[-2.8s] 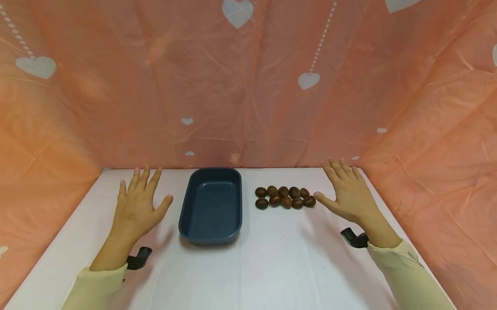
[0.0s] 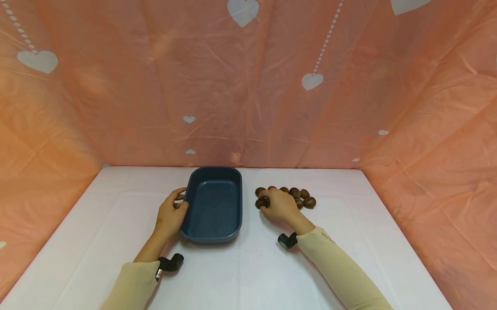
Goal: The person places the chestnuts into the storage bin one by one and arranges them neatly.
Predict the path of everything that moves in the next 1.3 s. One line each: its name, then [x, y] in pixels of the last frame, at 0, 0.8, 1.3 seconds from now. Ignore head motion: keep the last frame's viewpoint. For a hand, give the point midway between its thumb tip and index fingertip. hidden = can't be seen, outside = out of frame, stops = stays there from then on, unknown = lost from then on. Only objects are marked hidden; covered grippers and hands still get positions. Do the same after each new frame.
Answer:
brown chestnut: [262, 203] [261, 203] [252, 208]

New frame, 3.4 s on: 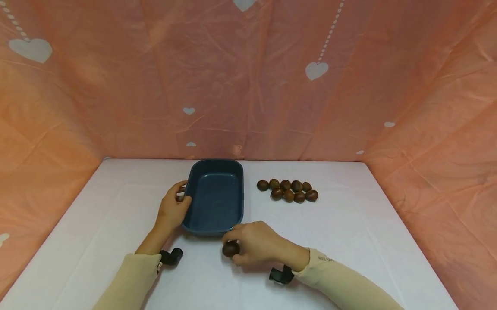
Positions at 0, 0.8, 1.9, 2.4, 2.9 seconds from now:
brown chestnut: [231, 249] [226, 212] [224, 216] stops
right hand: [226, 251] [222, 214] [219, 217] [220, 218] [218, 214]

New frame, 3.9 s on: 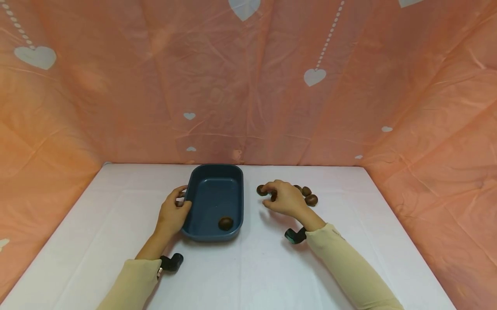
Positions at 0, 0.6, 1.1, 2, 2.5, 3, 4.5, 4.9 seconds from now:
brown chestnut: [274, 197] [277, 198] [277, 197] [272, 193] [255, 192] [241, 197] [230, 209] [231, 210]
right hand: [260, 198] [272, 199] [271, 199] [265, 195] [250, 193] [235, 198] [225, 212] [225, 211]

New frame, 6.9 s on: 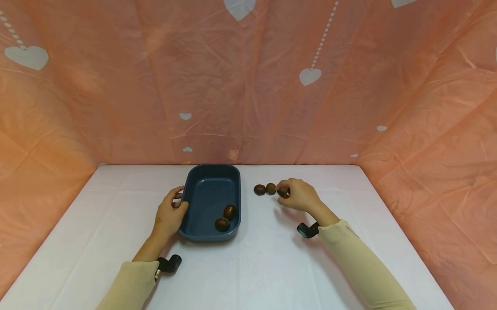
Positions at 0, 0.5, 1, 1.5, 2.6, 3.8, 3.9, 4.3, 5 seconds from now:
brown chestnut: hidden [286, 198] [286, 198] [285, 198] [262, 189] [230, 192] [229, 192] [228, 195] [228, 198]
right hand: [275, 196] [279, 199] [282, 201] [280, 201] [259, 191] [225, 193] [225, 194] [223, 196] [224, 199]

